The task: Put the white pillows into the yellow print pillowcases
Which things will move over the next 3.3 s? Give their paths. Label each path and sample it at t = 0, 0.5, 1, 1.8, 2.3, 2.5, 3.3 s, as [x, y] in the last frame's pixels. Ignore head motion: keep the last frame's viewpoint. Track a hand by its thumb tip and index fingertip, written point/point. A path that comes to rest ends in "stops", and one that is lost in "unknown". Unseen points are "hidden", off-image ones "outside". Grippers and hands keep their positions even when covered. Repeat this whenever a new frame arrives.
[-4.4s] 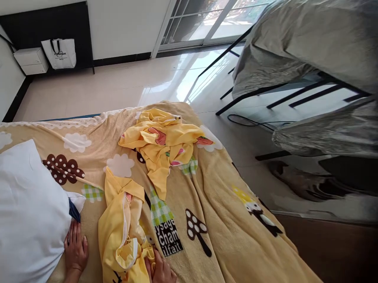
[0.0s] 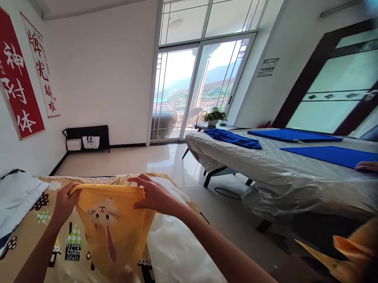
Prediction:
yellow rabbit-print pillowcase: [115, 226] [112, 211] [101, 227] [131, 221] [133, 228] [133, 225] [143, 200]
left hand: [82, 188]/[83, 189] [70, 167]/[67, 170] [66, 164]/[64, 168] [101, 149]/[99, 152] [121, 169]/[124, 166] [129, 185]/[126, 171] [86, 179]/[84, 186]
right hand: [136, 200]/[129, 184] [155, 182]/[151, 183] [162, 172]/[165, 178] [134, 170]/[132, 174] [130, 166]/[131, 170] [130, 156]/[139, 168] [170, 146]/[175, 161]

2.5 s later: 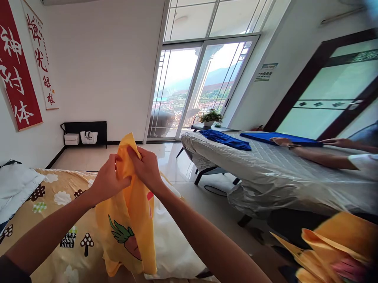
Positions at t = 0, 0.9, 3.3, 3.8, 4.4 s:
yellow rabbit-print pillowcase: [127, 211] [138, 190] [95, 194] [96, 202] [98, 203]
left hand: [126, 176]/[123, 163] [84, 170]/[82, 176] [60, 178]/[55, 177] [61, 212]/[58, 206] [61, 212]/[58, 206]
right hand: [128, 147]/[136, 160] [167, 140]/[171, 154] [121, 172]/[123, 172] [125, 223]/[129, 218] [125, 227]/[127, 219]

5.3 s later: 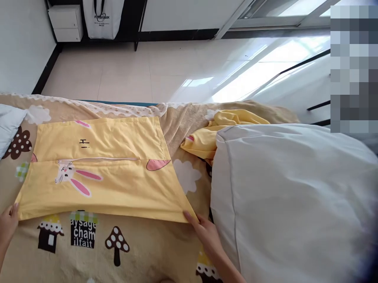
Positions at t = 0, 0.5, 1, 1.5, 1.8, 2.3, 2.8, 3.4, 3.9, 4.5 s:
yellow rabbit-print pillowcase: [103, 167] [106, 177] [107, 175] [110, 170] [108, 167] [111, 175] [111, 175] [111, 175] [111, 175] [114, 170]
left hand: [21, 203]/[17, 214] [66, 194]/[62, 183] [43, 215]/[33, 204] [67, 143]/[62, 136] [60, 142]/[53, 135] [60, 146]/[54, 137] [60, 146]/[54, 138] [59, 141]/[54, 134] [99, 164]/[103, 152] [100, 153]/[99, 148]
right hand: [184, 210]/[183, 215] [130, 193]/[129, 180] [165, 208]/[171, 195] [129, 138]/[134, 131] [142, 139]/[149, 132] [144, 143]/[149, 134] [143, 142]/[149, 133] [143, 142]/[149, 132] [143, 141]/[148, 131] [135, 146]/[132, 142]

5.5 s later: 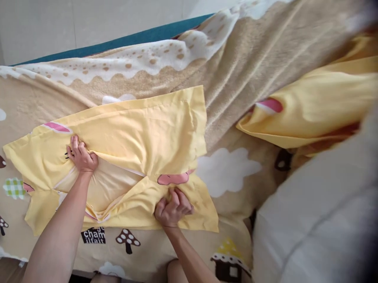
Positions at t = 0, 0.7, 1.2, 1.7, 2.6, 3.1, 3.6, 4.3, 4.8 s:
white pillow: [325, 216] [325, 216] [325, 216] outside [213, 235] [132, 221] outside outside outside
yellow rabbit-print pillowcase: [115, 165] [107, 155] [93, 155] stops
left hand: [90, 152]/[85, 143] [87, 147]/[75, 133] [90, 259]/[84, 236] [128, 259]/[127, 247] unknown
right hand: [161, 198]/[169, 187] [158, 196]/[164, 185] [183, 216]/[175, 205] [295, 239]/[288, 236] unknown

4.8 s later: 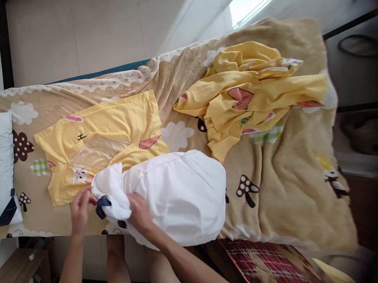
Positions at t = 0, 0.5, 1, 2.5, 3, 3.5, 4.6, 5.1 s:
white pillow: [165, 197] [141, 147] [141, 158] [142, 171] [136, 166] [130, 176] [126, 220] [106, 263]
yellow rabbit-print pillowcase: [100, 144] hidden hidden [107, 139] [97, 145] [122, 160] stops
right hand: [121, 204]/[118, 206] [107, 141]/[99, 138] [89, 162]/[87, 164] [76, 207]/[77, 205] [89, 203]/[85, 200] [157, 168]/[156, 166] [135, 216]/[138, 181] [94, 236]/[85, 224]

